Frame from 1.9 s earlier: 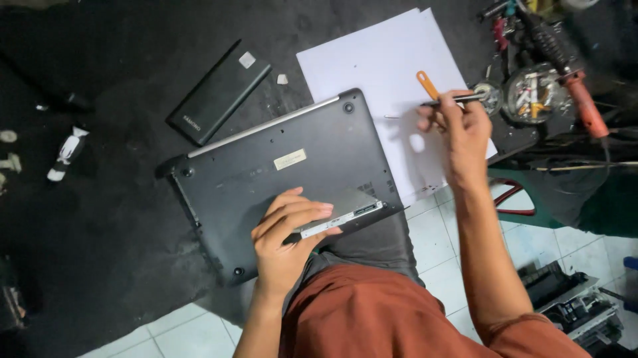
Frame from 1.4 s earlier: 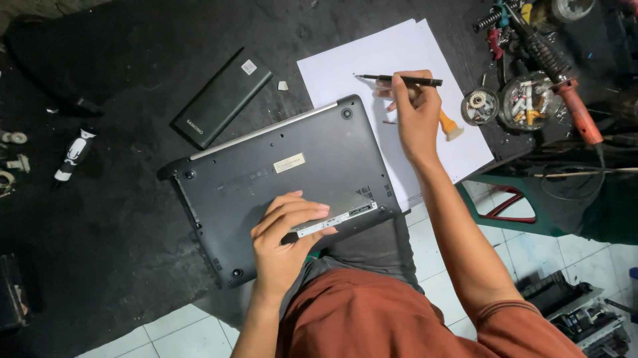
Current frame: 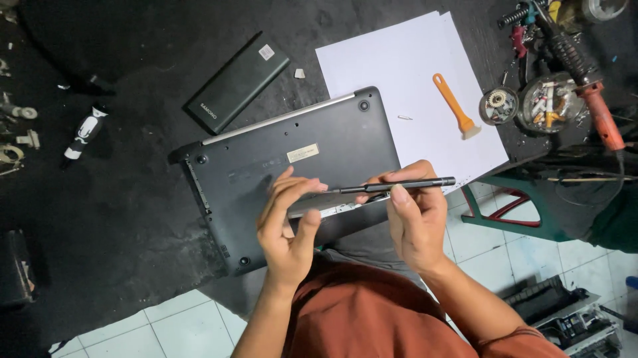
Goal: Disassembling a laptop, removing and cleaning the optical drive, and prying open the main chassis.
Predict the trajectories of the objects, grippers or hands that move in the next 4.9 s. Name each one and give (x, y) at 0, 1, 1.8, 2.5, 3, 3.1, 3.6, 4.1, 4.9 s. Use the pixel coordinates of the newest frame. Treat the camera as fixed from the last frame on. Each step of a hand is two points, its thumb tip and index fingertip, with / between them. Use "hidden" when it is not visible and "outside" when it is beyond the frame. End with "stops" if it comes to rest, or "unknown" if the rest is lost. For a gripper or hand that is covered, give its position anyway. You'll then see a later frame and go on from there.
black precision screwdriver: (394, 185) (405, 198) (454, 181) (423, 220) (392, 229) (381, 233) (389, 244) (393, 242) (394, 232)
left hand: (317, 211)/(319, 181) (324, 194)/(327, 194) (361, 223)/(336, 190) (354, 211)/(340, 206) (353, 215)/(343, 207) (350, 212)/(339, 208) (353, 209)/(339, 208) (351, 213)/(344, 209) (351, 213)/(341, 214)
right hand: (396, 188)/(390, 183) (397, 199)/(393, 193) (452, 188)/(445, 170) (421, 224)/(389, 223) (381, 237)/(430, 239) (395, 245)/(363, 222) (407, 273)/(362, 233) (405, 266)/(353, 233) (380, 228)/(370, 225)

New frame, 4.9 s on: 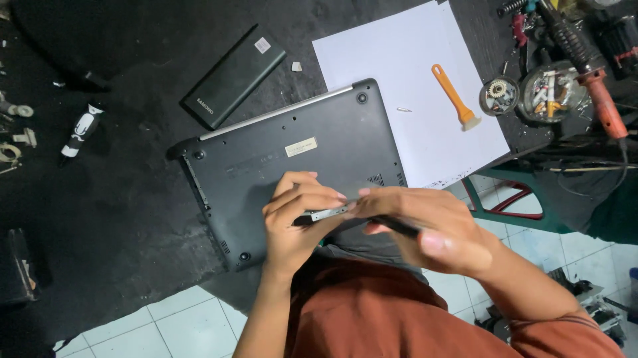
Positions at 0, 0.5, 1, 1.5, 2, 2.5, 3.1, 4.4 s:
silver optical drive: (335, 209) (338, 206) (350, 201) (352, 198) (346, 178) outside (318, 142) (286, 163)
black precision screwdriver: (394, 225) (401, 234) (493, 175) (458, 136) (461, 144) (468, 145) (446, 134) (419, 135)
small orange brush: (455, 96) (455, 96) (455, 96) (455, 96) (455, 96) (455, 96) (455, 96) (365, 207)
left hand: (350, 206)/(340, 208) (353, 211)/(343, 209) (358, 209)/(343, 203) (357, 205)/(348, 202) (351, 188)/(349, 173) (363, 16)/(385, 5) (230, 107)/(256, 115) (255, 164)/(279, 150)
right hand: (380, 221)/(369, 218) (431, 250)/(366, 228) (449, 183)/(434, 172) (443, 133)/(507, 114) (443, 140)/(513, 129) (451, 142)/(508, 129) (434, 137)/(470, 99) (341, 200)/(341, 211)

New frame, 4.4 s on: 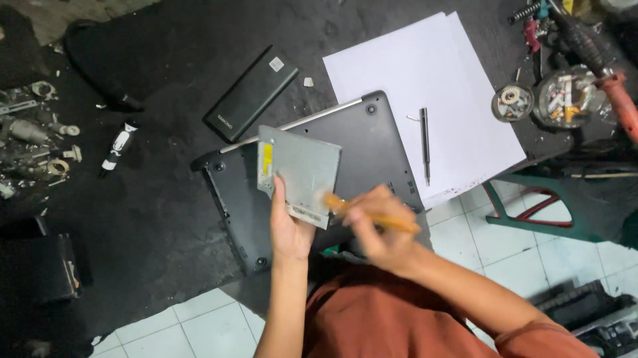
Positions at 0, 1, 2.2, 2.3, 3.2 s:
silver optical drive: (299, 173) (319, 181) (329, 212) (325, 206) (311, 210)
small orange brush: (371, 215) (436, 209) (386, 246) (401, 227) (405, 178)
left hand: (271, 175)/(293, 160) (321, 197)/(307, 165) (319, 215)/(334, 198) (327, 211)/(331, 187) (316, 216)/(325, 195)
right hand: (349, 208)/(349, 218) (438, 202)/(428, 201) (373, 240)/(379, 246) (394, 221)/(381, 228) (406, 166)/(398, 175)

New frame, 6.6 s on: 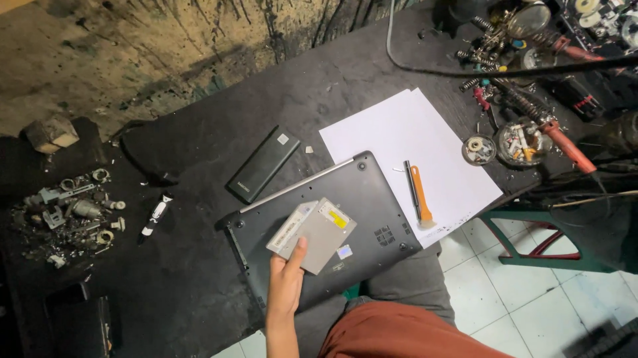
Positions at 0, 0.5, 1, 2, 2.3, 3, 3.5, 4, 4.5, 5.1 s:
silver optical drive: (313, 235) (313, 234) (311, 237) (307, 240) (316, 239) (340, 245) stops
small orange brush: (421, 196) (421, 196) (421, 196) (422, 189) (424, 188) (449, 193) (389, 254) (413, 226) (430, 203) (408, 203)
left hand: (302, 242)/(302, 221) (302, 241)/(300, 219) (301, 242)/(300, 222) (303, 248)/(292, 225) (319, 249)/(311, 240) (343, 251)/(340, 238) (337, 250)/(339, 238) stops

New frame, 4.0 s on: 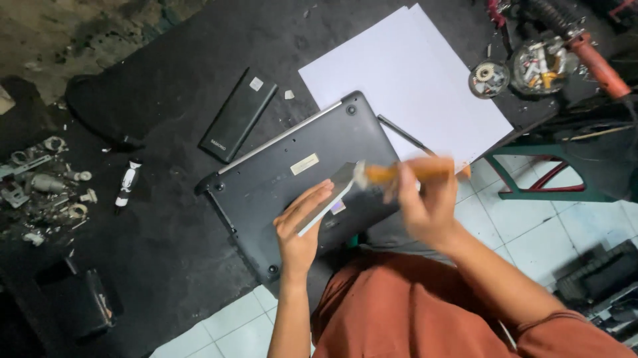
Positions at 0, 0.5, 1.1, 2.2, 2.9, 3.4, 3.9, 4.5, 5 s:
silver optical drive: (328, 197) (330, 196) (328, 197) (282, 190) (286, 178) (274, 182) (330, 195) (298, 213) (293, 223)
small orange brush: (411, 173) (432, 143) (406, 144) (395, 150) (375, 230) (400, 240) (400, 232) (422, 148) (394, 172)
left hand: (329, 203)/(330, 193) (330, 202)/(332, 190) (328, 203)/(329, 190) (264, 193)/(255, 176) (271, 194)/(283, 180) (291, 208)/(254, 195) (329, 220)/(330, 207) (301, 225)/(292, 217) (248, 233)/(256, 210)
right hand: (395, 170)/(399, 163) (430, 141)/(424, 134) (407, 142)/(403, 139) (385, 156)/(376, 152) (360, 216)/(352, 235) (394, 247)/(393, 232) (389, 238)/(392, 230) (412, 152)/(420, 153) (394, 159)/(399, 175)

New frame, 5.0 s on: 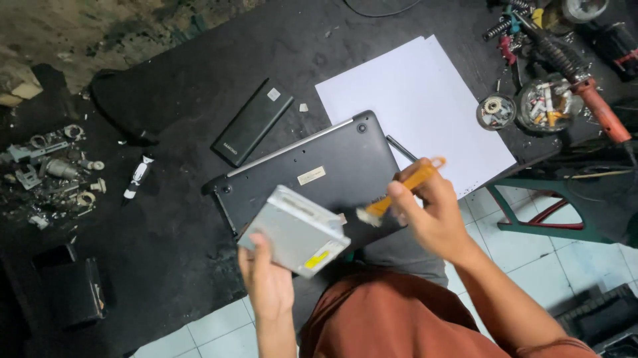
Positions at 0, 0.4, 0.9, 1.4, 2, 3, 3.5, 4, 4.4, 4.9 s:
silver optical drive: (296, 232) (260, 243) (322, 250) (337, 236) (318, 47) (323, 65) stops
black precision screwdriver: (404, 151) (404, 151) (404, 151) (404, 151) (404, 151) (412, 154) (412, 156) (424, 144) (411, 107) (388, 102)
small orange brush: (401, 191) (452, 136) (428, 137) stops
left hand: (252, 237)/(262, 216) (205, 250)/(230, 223) (257, 240)/(293, 229) (276, 231)/(283, 222) (296, 226)/(283, 197) (300, 291)/(305, 253) unknown
right hand: (401, 178)/(404, 194) (437, 142)/(449, 146) (373, 214)/(350, 216) (361, 184)/(348, 215) (337, 54)/(306, 54) (401, 157)/(418, 149) (414, 159)/(421, 147) (424, 154)/(455, 105) (400, 119)/(439, 90) (383, 115)/(415, 93)

